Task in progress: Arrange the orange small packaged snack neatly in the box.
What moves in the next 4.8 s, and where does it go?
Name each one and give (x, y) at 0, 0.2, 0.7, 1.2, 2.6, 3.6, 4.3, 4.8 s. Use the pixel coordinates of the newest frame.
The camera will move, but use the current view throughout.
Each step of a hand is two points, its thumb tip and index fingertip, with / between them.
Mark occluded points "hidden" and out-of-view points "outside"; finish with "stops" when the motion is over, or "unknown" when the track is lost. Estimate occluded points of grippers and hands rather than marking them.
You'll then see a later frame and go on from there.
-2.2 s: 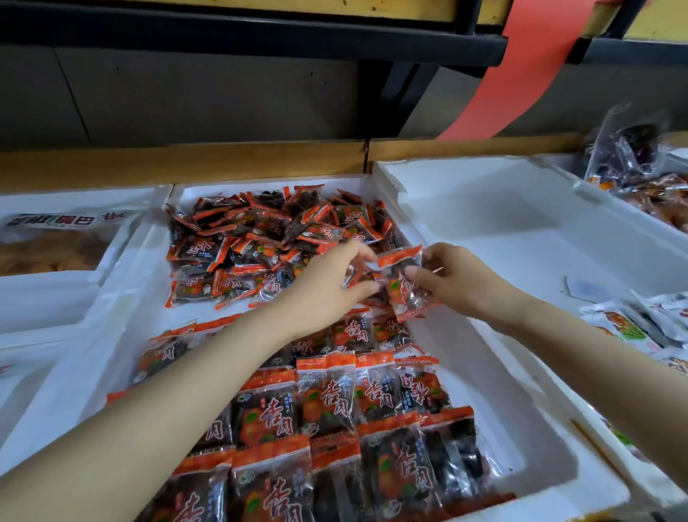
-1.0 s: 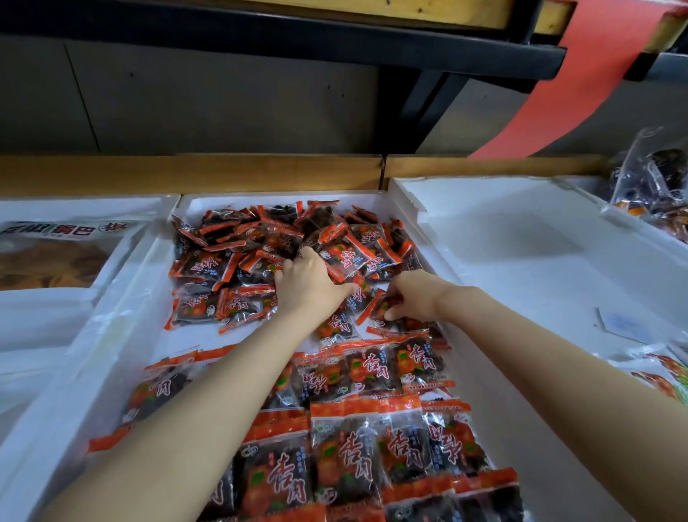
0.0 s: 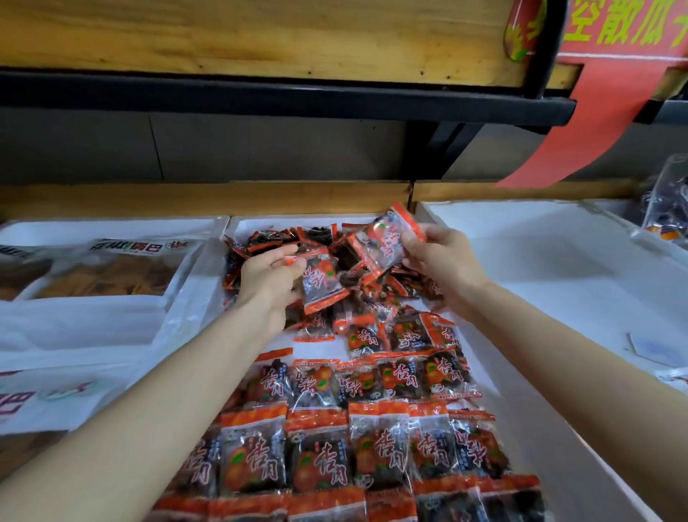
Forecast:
orange snack packet: (319, 280) (321, 274) (265, 285) (238, 279) (226, 275) (178, 263) (225, 282) (215, 282)
orange snack packet: (385, 242) (354, 276) (306, 296) (283, 283) (260, 266) (218, 268) (248, 285) (240, 286)
orange snack packet: hidden hidden hidden (339, 325) (268, 304) (199, 278) (281, 314) (254, 375)
left hand: (306, 265)/(303, 248) (319, 256)/(315, 245) (303, 289)/(296, 274) (272, 275)/(259, 271) (256, 263)/(246, 253) (217, 253)/(210, 256) (243, 277)/(240, 263) (235, 283)/(226, 265)
right hand: (395, 238)/(391, 243) (361, 258)/(358, 265) (324, 263)/(329, 269) (328, 339)/(354, 322) (266, 292)/(280, 286) (257, 300)/(251, 295) (289, 296)/(296, 300) (261, 358)/(268, 353)

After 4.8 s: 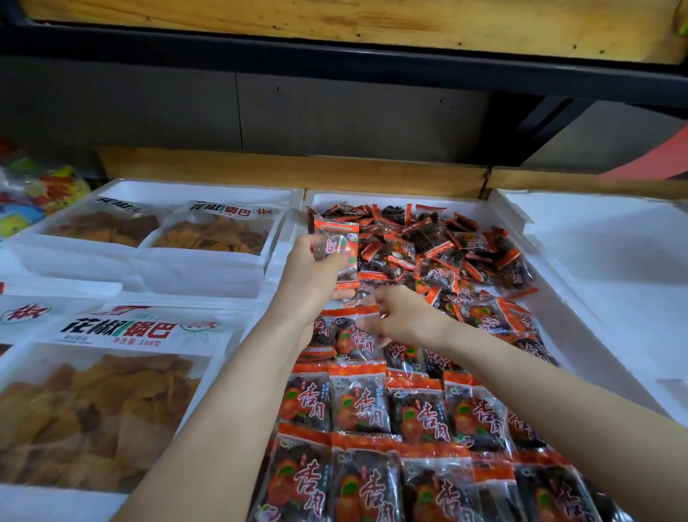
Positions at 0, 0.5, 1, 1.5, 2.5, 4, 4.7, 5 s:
orange snack packet: (320, 245) (355, 279) (317, 335) (318, 339) (319, 346) hidden hidden hidden
orange snack packet: (339, 252) (394, 271) (407, 336) (405, 349) (408, 358) stops
orange snack packet: (356, 334) (361, 340) (365, 340) (359, 344) (349, 346) hidden hidden hidden
bunch of orange snack packets: hidden hidden hidden hidden (412, 248) (435, 274) (403, 268) (395, 261)
orange snack packet: hidden hidden hidden hidden hidden hidden (489, 293) (478, 325)
left hand: (343, 247)/(333, 230) (388, 281)/(388, 260) (365, 327)/(361, 305) (368, 313)/(365, 297) (415, 244)/(416, 236) (431, 250)/(429, 258) (415, 244)/(399, 254) (400, 243)/(382, 248)
right hand: (352, 321)/(360, 317) (386, 261)/(387, 250) (398, 320)/(396, 325) (402, 315)/(396, 305) (455, 265)/(449, 254) (475, 271)/(465, 241) (481, 291)/(496, 272) (457, 302)/(457, 302)

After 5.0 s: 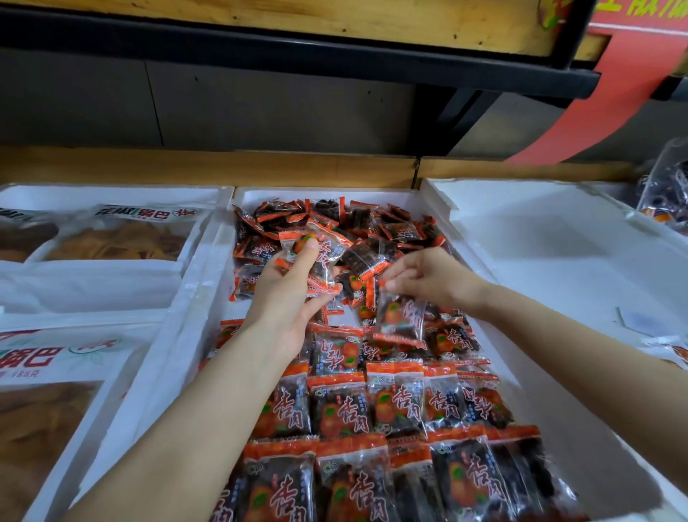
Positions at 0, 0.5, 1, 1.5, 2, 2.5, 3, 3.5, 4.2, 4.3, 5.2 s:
bunch of orange snack packets: (317, 256) (321, 257) (320, 257) (321, 258) (330, 261) (333, 263) (331, 263) (382, 290) (380, 314) (345, 301) (350, 346)
orange snack packet: (401, 313) (380, 344) stops
orange snack packet: hidden hidden (389, 289) (400, 251) (418, 334) stops
orange snack packet: hidden hidden hidden hidden hidden (397, 283) (390, 250) (429, 274) (473, 382) (477, 405) (437, 443)
left hand: (317, 238)/(306, 244) (323, 238)/(313, 241) (320, 239)/(310, 241) (324, 243)/(316, 242) (332, 246)/(322, 243) (333, 245)/(323, 243) (332, 248)/(317, 250) (383, 257)/(398, 270) (430, 336)/(395, 314) (397, 326)/(362, 302) (405, 408)/(376, 355)
right hand: (382, 292)/(381, 292) (352, 322)/(349, 317) (387, 303)/(384, 272) (402, 242)/(413, 261) (409, 316)/(427, 326) (382, 300)/(394, 278) (373, 248)/(379, 245) (410, 268)/(419, 265) (469, 363)/(471, 353) (466, 367)/(477, 374) (427, 399)/(408, 391)

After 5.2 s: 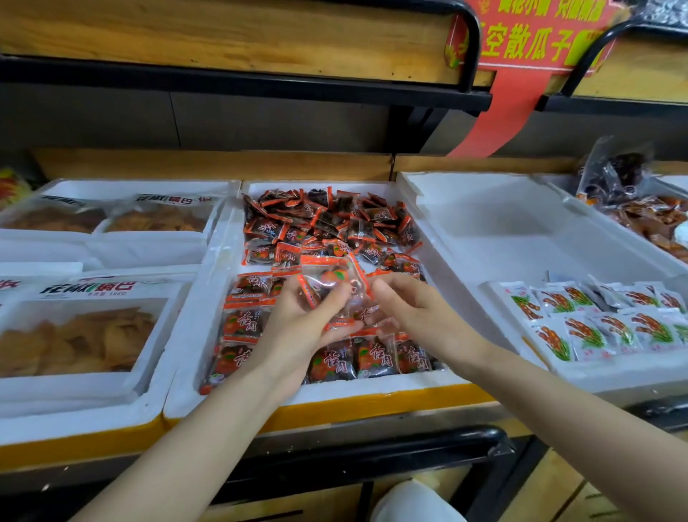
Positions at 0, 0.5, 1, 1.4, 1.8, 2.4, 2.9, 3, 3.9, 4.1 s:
bunch of orange snack packets: (331, 286) (352, 288) (345, 292) (349, 295) (354, 303) (379, 313) (404, 352) (404, 353) (368, 370) (368, 370)
orange snack packet: (372, 310) (384, 324) (423, 320) (426, 324) (409, 347) (409, 356) stops
orange snack packet: hidden hidden hidden hidden hidden (412, 301) (448, 347) (451, 348) (454, 358) (454, 358)
left hand: (353, 290)/(342, 272) (373, 295)/(357, 276) (356, 289)/(348, 272) (358, 291)/(350, 269) (363, 297)/(351, 281) (407, 312)/(405, 288) (416, 354)/(427, 327) (416, 355)/(427, 329) (345, 255)/(351, 237) (344, 256)/(345, 239)
right hand: (367, 287)/(360, 290) (391, 317)/(386, 317) (421, 312)/(432, 312) (422, 312)/(425, 314) (401, 329)/(406, 331) (423, 284)/(416, 289) (431, 322)/(437, 332) (430, 325)/(436, 333) (389, 258)/(394, 238) (382, 269)/(385, 246)

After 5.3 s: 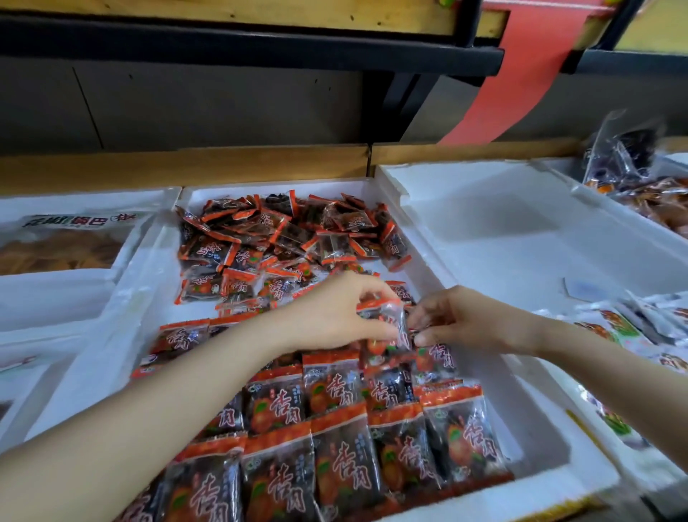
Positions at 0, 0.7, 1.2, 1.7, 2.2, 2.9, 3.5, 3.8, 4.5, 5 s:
orange snack packet: (385, 326) (386, 369) stops
orange snack packet: (432, 353) (431, 367) stops
orange snack packet: hidden (326, 302) (326, 300) (326, 299) (312, 252) (176, 232) (133, 244) (132, 262) (143, 236) (97, 240)
orange snack packet: hidden (396, 296) (396, 296) (397, 292) (379, 235) (217, 240) (186, 253) (180, 265) (178, 267) (150, 263)
orange snack packet: hidden hidden hidden hidden hidden hidden (248, 294) (233, 233) (212, 257) (218, 332)
left hand: (401, 329)/(403, 303) (396, 353)/(397, 331) (349, 289)/(356, 266) (329, 305)/(325, 277) (324, 249)/(315, 243) (212, 244)/(213, 219) (183, 247)/(176, 235) (174, 252)/(161, 248) (166, 231)/(157, 224) (130, 224)/(121, 227)
right hand: (410, 342)/(403, 330) (405, 343)/(399, 346) (394, 277)/(384, 263) (379, 298)/(387, 291) (357, 226)/(370, 216) (239, 199)/(237, 219) (260, 310)/(272, 303) (235, 241)/(251, 239) (210, 252)/(231, 256) (211, 318)/(235, 318)

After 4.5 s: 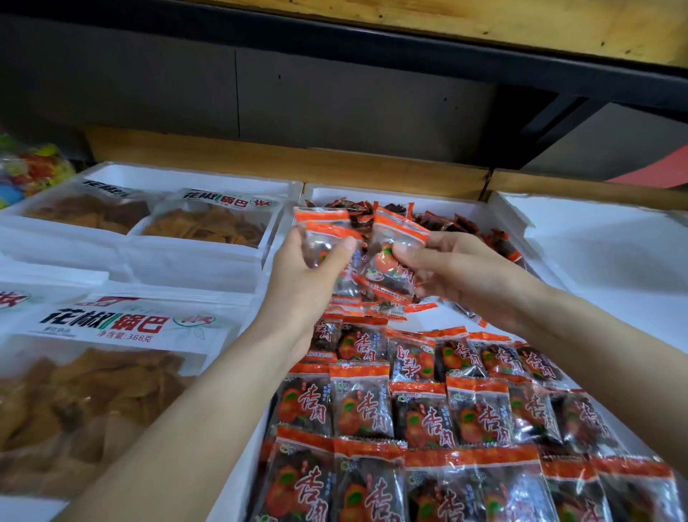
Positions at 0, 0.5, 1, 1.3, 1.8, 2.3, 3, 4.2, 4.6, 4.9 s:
orange snack packet: (321, 226) (278, 223) (331, 233) (370, 242) (419, 257) (465, 279) (574, 312) (547, 363) stops
orange snack packet: (334, 260) (304, 252) (348, 272) (388, 286) (523, 305) (500, 343) (510, 342) (498, 353) stops
orange snack packet: (391, 258) (360, 331) (366, 347) stops
orange snack packet: hidden hidden hidden hidden hidden hidden hidden (449, 266) (446, 268) (439, 239)
orange snack packet: hidden hidden hidden hidden hidden hidden hidden (485, 271) (481, 264) (491, 243)
left hand: (353, 226)/(331, 217) (318, 214)/(298, 214) (368, 224)/(340, 223) (374, 227)/(371, 238) (426, 250)/(423, 239) (466, 272)/(474, 262) (534, 326)/(516, 293) (461, 271)/(449, 238) (460, 278)/(439, 250) (456, 234)/(435, 223)
right hand: (388, 254)/(388, 259) (350, 315)/(367, 319) (359, 270)/(359, 266) (386, 285)/(393, 257) (519, 307)/(519, 304) (499, 337)/(505, 316) (560, 298)/(568, 298) (481, 285)/(479, 254) (488, 261)/(484, 262) (506, 225)/(503, 228)

